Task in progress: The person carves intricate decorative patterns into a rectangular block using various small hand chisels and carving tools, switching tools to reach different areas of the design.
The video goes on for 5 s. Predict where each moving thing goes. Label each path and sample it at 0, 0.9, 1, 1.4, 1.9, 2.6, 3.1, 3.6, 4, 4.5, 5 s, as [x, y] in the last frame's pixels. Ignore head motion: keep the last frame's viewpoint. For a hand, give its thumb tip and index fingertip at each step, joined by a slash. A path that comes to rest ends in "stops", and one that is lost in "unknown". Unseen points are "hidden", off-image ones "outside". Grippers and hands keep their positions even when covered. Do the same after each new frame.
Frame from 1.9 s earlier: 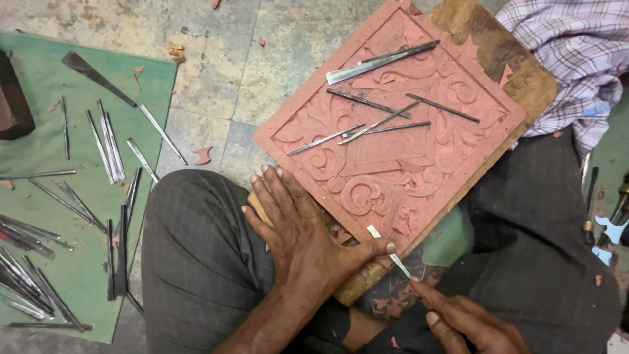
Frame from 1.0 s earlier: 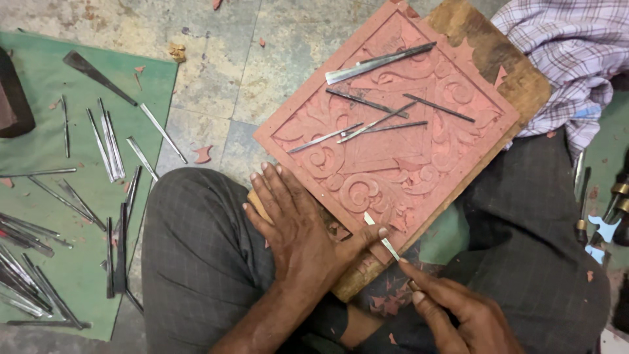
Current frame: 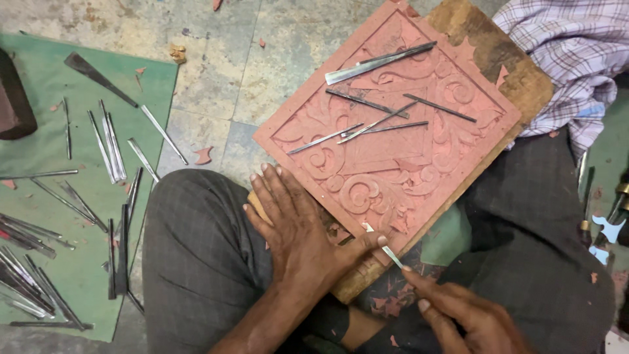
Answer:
thin steel carving chisel: [377, 123] [377, 123] [377, 123] [377, 123] [377, 123] [377, 123] [377, 123] [377, 123] [377, 123] [377, 123] [355, 197]
left hand: [381, 238]/[278, 175] [363, 218]/[285, 159] [376, 238]/[281, 169] [383, 247]/[280, 172] [383, 252]/[281, 174] [370, 235]/[285, 167] [377, 243]/[278, 173] [378, 240]/[274, 175] [377, 249]/[278, 178] [304, 192]/[298, 172] [344, 153]/[348, 137]
right hand: [424, 309]/[410, 271] [419, 321]/[414, 289] [420, 319]/[414, 287] [412, 311]/[407, 278] [412, 318]/[408, 287] [415, 314]/[409, 277] [408, 309]/[404, 277] [419, 308]/[407, 269] [420, 302]/[416, 270] [412, 229]/[408, 191] [402, 220]/[401, 181]

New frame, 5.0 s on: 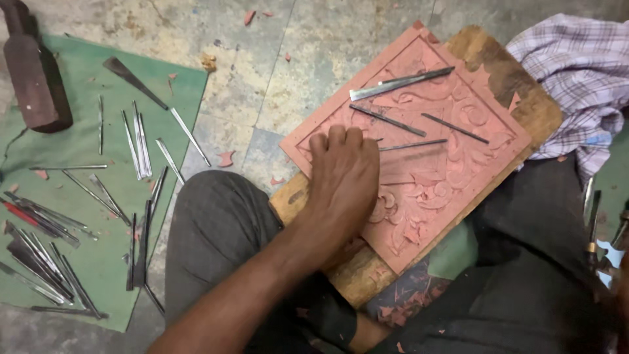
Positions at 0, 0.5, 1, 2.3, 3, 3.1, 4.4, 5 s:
thin steel carving chisel: [380, 215] [363, 266] [372, 242] [409, 169] stops
thin pointed steel chisel: [341, 159] [341, 159] [341, 159] [335, 175] [381, 245] [380, 245] [373, 244] [387, 248]
left hand: [364, 168]/[368, 153] [358, 278]/[350, 235] [363, 246]/[268, 188] [361, 263]/[276, 201] [354, 249]/[260, 192] [353, 247]/[260, 193] [348, 246]/[264, 193] [345, 247]/[264, 191]
right hand: [419, 233]/[419, 195] [383, 293]/[371, 278] [397, 256]/[382, 235] [315, 175]/[313, 166] [382, 257]/[363, 238] [383, 258]/[363, 236] [360, 260]/[348, 242] [360, 259]/[351, 240]

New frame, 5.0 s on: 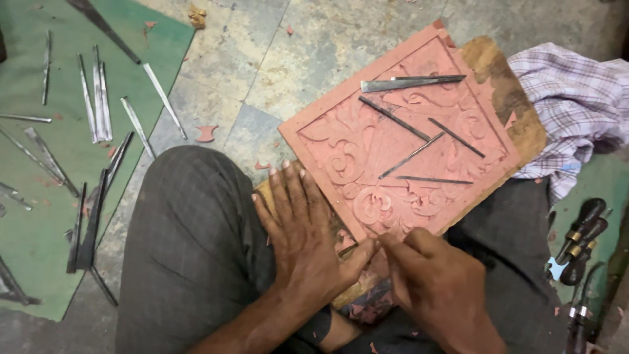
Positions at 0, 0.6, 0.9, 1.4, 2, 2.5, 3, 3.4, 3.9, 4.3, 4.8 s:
thin pointed steel chisel: [400, 241] [418, 245] [410, 245] [409, 230] [439, 227] [407, 222] [406, 222] [408, 212] [407, 219] [428, 220] [446, 221]
left hand: [377, 241]/[302, 171] [360, 236]/[297, 157] [369, 233]/[301, 162] [395, 220]/[334, 132] [398, 218]/[340, 128] [396, 220]/[342, 133] [393, 221]/[342, 135] [387, 217]/[344, 134] [392, 219]/[342, 131] [393, 219]/[338, 133] [394, 214]/[350, 126]
right hand: [394, 255]/[389, 236] [417, 259]/[426, 238] [405, 251]/[414, 236] [401, 246]/[411, 227] [422, 241]/[435, 223] [398, 248]/[410, 232] [395, 246]/[407, 226] [395, 235]/[406, 218] [397, 243]/[409, 224] [422, 242]/[436, 228] [428, 234]/[441, 217]

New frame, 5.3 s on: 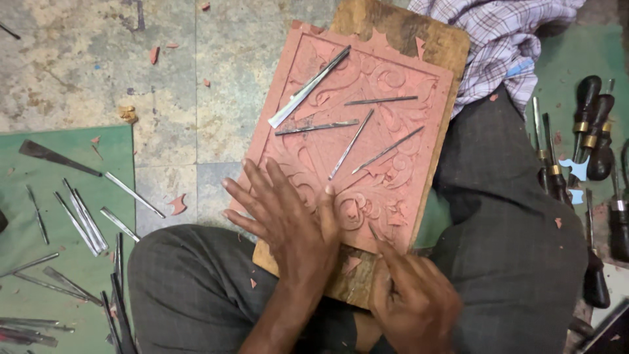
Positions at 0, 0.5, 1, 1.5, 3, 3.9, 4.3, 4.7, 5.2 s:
thin pointed steel chisel: [376, 238] [408, 208] [381, 237] [382, 175] [372, 144] stops
narrow steel gouge: [351, 145] [351, 145] [351, 145] [351, 145] [372, 241] [365, 222] [380, 232] [411, 227] [399, 241]
left hand: [333, 195]/[267, 162] [362, 227]/[359, 192] [329, 180]/[329, 164] [300, 243]/[290, 219] [372, 232]/[293, 170] [366, 224]/[290, 171] [356, 227]/[294, 174] [284, 159]/[274, 146] [272, 153]/[276, 148]
right hand: [385, 262]/[384, 243] [408, 231]/[406, 228] [395, 259]/[393, 240] [417, 176]/[410, 164] [379, 261]/[381, 240] [374, 250]/[376, 227] [385, 257]/[386, 236] [408, 241]/[407, 233] [401, 246]/[400, 239]

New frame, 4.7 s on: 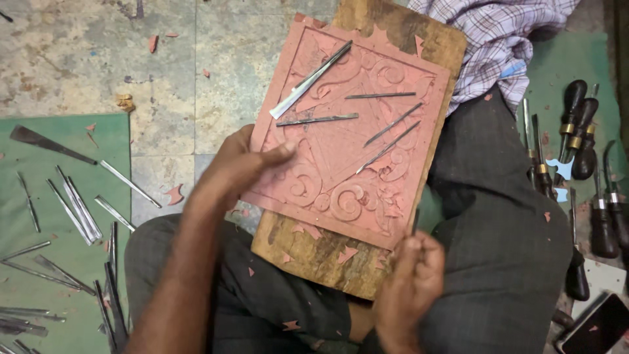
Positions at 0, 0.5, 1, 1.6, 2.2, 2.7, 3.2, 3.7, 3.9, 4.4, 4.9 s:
pink carved panel: [346, 132] [350, 131] [334, 151] [314, 159] [319, 171] stops
wooden support board: [363, 148] [365, 148] [344, 165] [326, 165] [335, 169] stops
narrow steel gouge: [415, 224] [405, 242] [449, 231] [466, 193] [409, 225] [405, 211] [403, 209] [394, 204] [419, 186] [400, 214] [396, 215]
left hand: [290, 150]/[279, 137] [278, 145]/[282, 140] [276, 182]/[274, 178] [276, 208]/[270, 207] [390, 235]/[342, 169] [396, 226]/[338, 167] [394, 219]/[338, 167] [390, 214]/[338, 164] [391, 211]/[337, 160] [388, 219]/[329, 163] [395, 223]/[334, 169]
right hand: [411, 239]/[410, 231] [405, 243]/[404, 236] [444, 218]/[439, 214] [455, 189]/[452, 188] [420, 256]/[417, 230] [423, 252]/[415, 225] [415, 250]/[408, 228] [405, 237]/[404, 215] [426, 225]/[430, 209] [422, 251]/[417, 230] [420, 253]/[412, 229]

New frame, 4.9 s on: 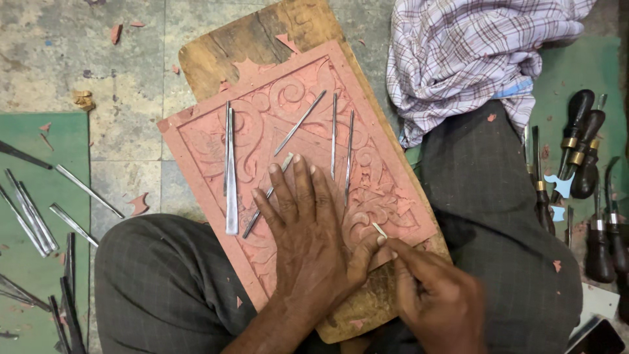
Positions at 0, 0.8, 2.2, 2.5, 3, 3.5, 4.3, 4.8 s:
narrow steel gouge: [382, 233] [378, 231] [375, 225] [373, 222] [394, 225] [378, 234] [375, 231] [373, 225]
left hand: [377, 231]/[313, 172] [370, 231]/[313, 173] [363, 221]/[311, 166] [361, 224]/[310, 167] [367, 220]/[309, 157] [368, 232]/[305, 169] stops
right hand: [401, 261]/[394, 237] [388, 257]/[390, 237] [378, 254]/[380, 233] [372, 253]/[378, 228] [403, 251]/[406, 228] [399, 265]/[390, 237] [390, 259]/[385, 235] [387, 249]/[382, 226]

